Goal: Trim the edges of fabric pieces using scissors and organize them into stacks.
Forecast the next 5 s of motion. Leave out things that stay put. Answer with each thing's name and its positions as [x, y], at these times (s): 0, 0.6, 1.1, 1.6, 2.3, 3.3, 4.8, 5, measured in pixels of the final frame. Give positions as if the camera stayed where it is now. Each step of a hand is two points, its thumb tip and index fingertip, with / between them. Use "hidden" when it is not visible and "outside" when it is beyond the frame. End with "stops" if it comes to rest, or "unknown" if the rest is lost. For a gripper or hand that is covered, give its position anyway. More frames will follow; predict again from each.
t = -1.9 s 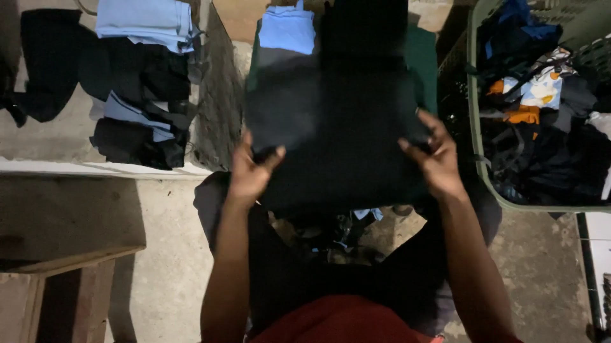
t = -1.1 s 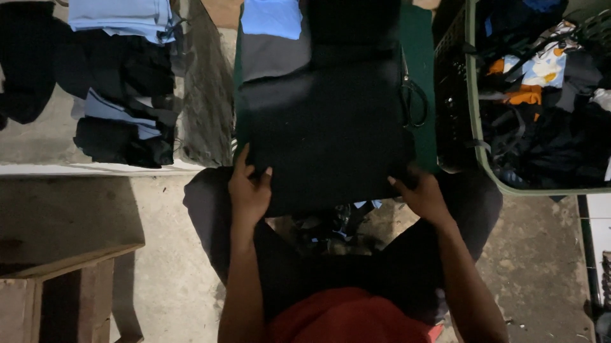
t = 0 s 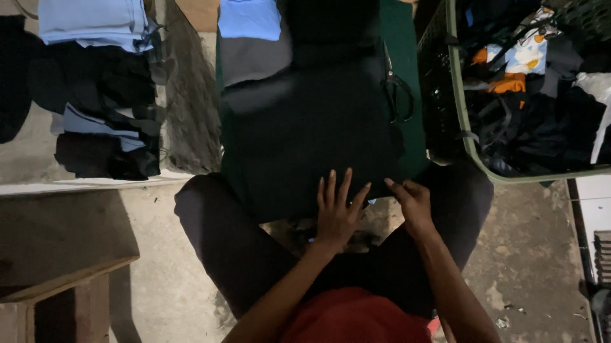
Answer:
left hand: [360, 197]/[370, 183] [354, 195]/[360, 173] [297, 208]/[306, 186] [256, 229]/[272, 209] [228, 162]/[228, 157] [214, 184]/[209, 167] [321, 154]/[288, 103] [321, 154]/[288, 105]
right hand: [385, 180]/[395, 199] [384, 174]/[404, 195] [395, 170]/[408, 166] [397, 183]/[403, 172] [396, 133]/[401, 121] [407, 143]/[408, 124] [417, 130]/[419, 136] [422, 127]/[426, 131]

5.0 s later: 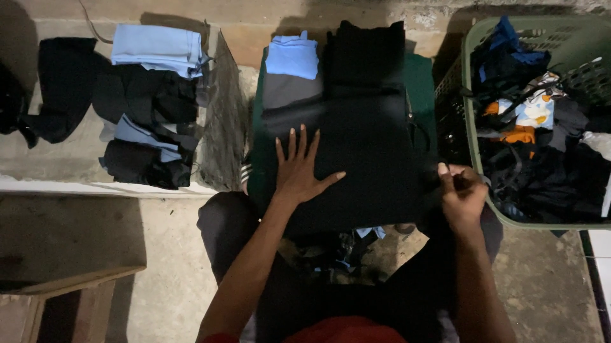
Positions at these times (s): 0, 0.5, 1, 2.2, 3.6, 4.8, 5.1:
black fabric offcut: [430, 183] [485, 194] [553, 209] hidden hidden hidden hidden
left hand: [345, 178]/[319, 132] [342, 183]/[317, 134] [347, 185]/[328, 142] [288, 209]/[291, 183] [304, 224]/[309, 202] [284, 120]/[284, 103] [282, 136]/[285, 129]
right hand: [439, 164]/[442, 168] [550, 194]/[554, 203] [556, 211]/[585, 172] [401, 162]/[404, 165] [371, 209]/[359, 190] [377, 119]/[379, 91] [391, 133]/[389, 121]

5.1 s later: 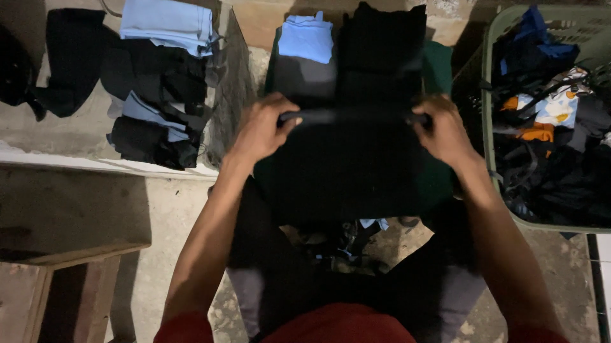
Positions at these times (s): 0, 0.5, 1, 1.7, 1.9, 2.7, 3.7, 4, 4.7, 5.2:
large black fabric bundle: [348, 157] [346, 194] [346, 191] [352, 183] [358, 184] [346, 211] [354, 186] [342, 180] [356, 167] [353, 186]
left hand: [296, 121]/[300, 115] [297, 233]/[295, 228] [315, 211]/[308, 194] [353, 170]/[344, 145] [356, 178]/[358, 143] [334, 193]/[317, 150] [334, 228]/[322, 160] [327, 219]/[311, 159] [335, 188]/[336, 153] [331, 237]/[342, 221]
right hand: [410, 124]/[409, 111] [405, 225]/[413, 226] [397, 220]/[407, 217] [363, 199]/[357, 199] [376, 202]/[378, 197] [387, 191]/[401, 166] [398, 208]/[382, 192] [373, 196]/[370, 180] [399, 140]/[375, 145] [374, 239]/[358, 221]

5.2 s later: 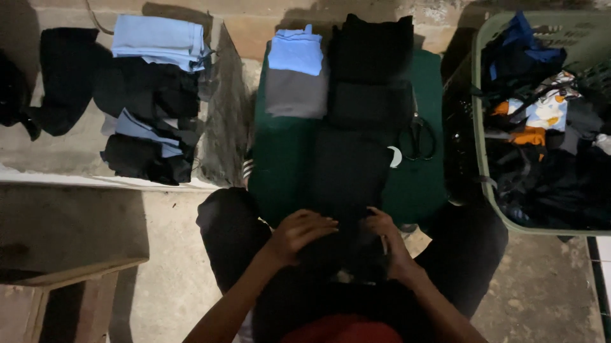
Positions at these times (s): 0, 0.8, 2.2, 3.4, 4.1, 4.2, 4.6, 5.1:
large black fabric bundle: [348, 195] [348, 178] [311, 155] [415, 106] [488, 98] [485, 97] [470, 87] [443, 84]
black-handled scissors: [416, 123] [416, 123] [416, 123] hidden [413, 129] [415, 134] [386, 169] [363, 170]
small round white disc: [393, 157] [393, 157] [393, 157] [393, 157] [393, 157] [394, 160] [349, 180] hidden
left hand: [328, 248]/[339, 231] [333, 147]/[319, 150] [290, 138]/[273, 123] [343, 121]/[343, 117] [428, 168]/[411, 163] [425, 173]/[409, 169] [380, 202]/[365, 192] [343, 187]/[324, 180]
right hand: [372, 249]/[355, 231] [363, 162]/[369, 173] [331, 141]/[358, 126] [450, 107]/[457, 105] [492, 117]/[486, 115] [491, 116]/[482, 114] [489, 109]/[488, 116] [456, 97]/[478, 112]

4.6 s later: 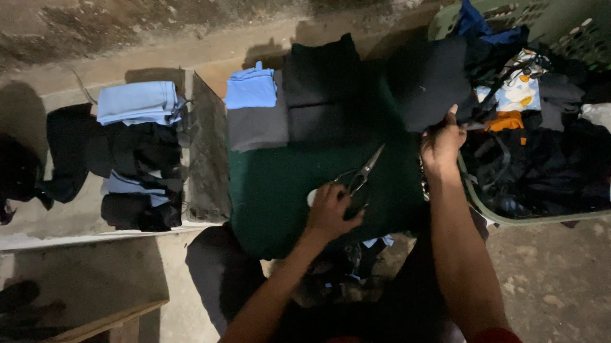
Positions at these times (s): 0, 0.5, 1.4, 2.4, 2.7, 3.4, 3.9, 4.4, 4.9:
large black fabric bundle: [430, 84] [404, 86] [398, 68] [403, 78] [401, 82] [391, 91] [388, 87] [385, 95] [381, 93]
black-handled scissors: [359, 179] [331, 186] [327, 188] stops
small round white disc: [315, 198] hidden hidden hidden [277, 210] stops
left hand: [362, 212]/[347, 204] [321, 203]/[302, 200] [363, 85]/[357, 63] [368, 84]/[360, 64] [405, 95]/[403, 67] [404, 112]/[399, 81] [398, 115]/[400, 90] [324, 145]/[310, 115] [343, 152]/[325, 98]
right hand: [452, 102]/[457, 108] [419, 96]/[448, 105] [416, 91]/[428, 87] [415, 100]/[434, 100] [413, 103]/[440, 101] [389, 77]/[399, 64] [397, 85]/[419, 88] [391, 93]/[412, 96] [381, 93]/[406, 86]

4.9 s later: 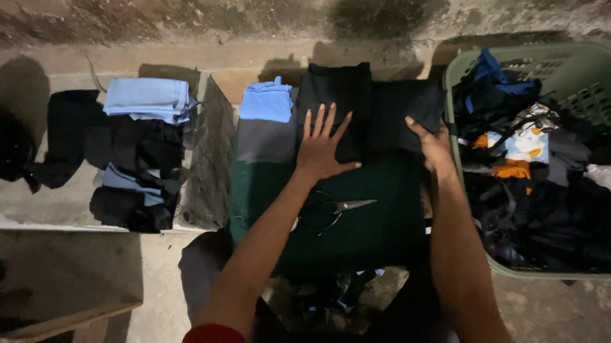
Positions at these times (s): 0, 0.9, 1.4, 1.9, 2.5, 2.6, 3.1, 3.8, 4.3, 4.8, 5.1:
large black fabric bundle: [406, 116] [413, 115] [415, 114] [417, 108] stops
black-handled scissors: [336, 209] [336, 209] [336, 209] [336, 209] [336, 209] [336, 209] [354, 193] [387, 179] [389, 170] stops
crumpled black fabric scrap: hidden hidden hidden hidden hidden hidden [525, 207] [528, 201] [545, 208] [560, 202] [525, 210]
left hand: [361, 167]/[351, 113] [370, 167]/[356, 117] [403, 123]/[409, 98] [412, 134]/[411, 105] [419, 153]/[422, 123] [413, 173]/[415, 142] [343, 214]/[336, 186] [375, 191]/[372, 169] [380, 184]/[375, 164] [465, 202]/[462, 169] [508, 188]/[504, 186]
right hand: [405, 116]/[427, 113] [414, 117]/[434, 103] [420, 114]/[462, 89] [412, 116]/[422, 101] [426, 131]/[438, 118] [434, 135]/[444, 125] [496, 185]/[501, 186] [511, 198]/[514, 195] [557, 219]/[555, 225] outside/[601, 212] [568, 204]/[560, 199]

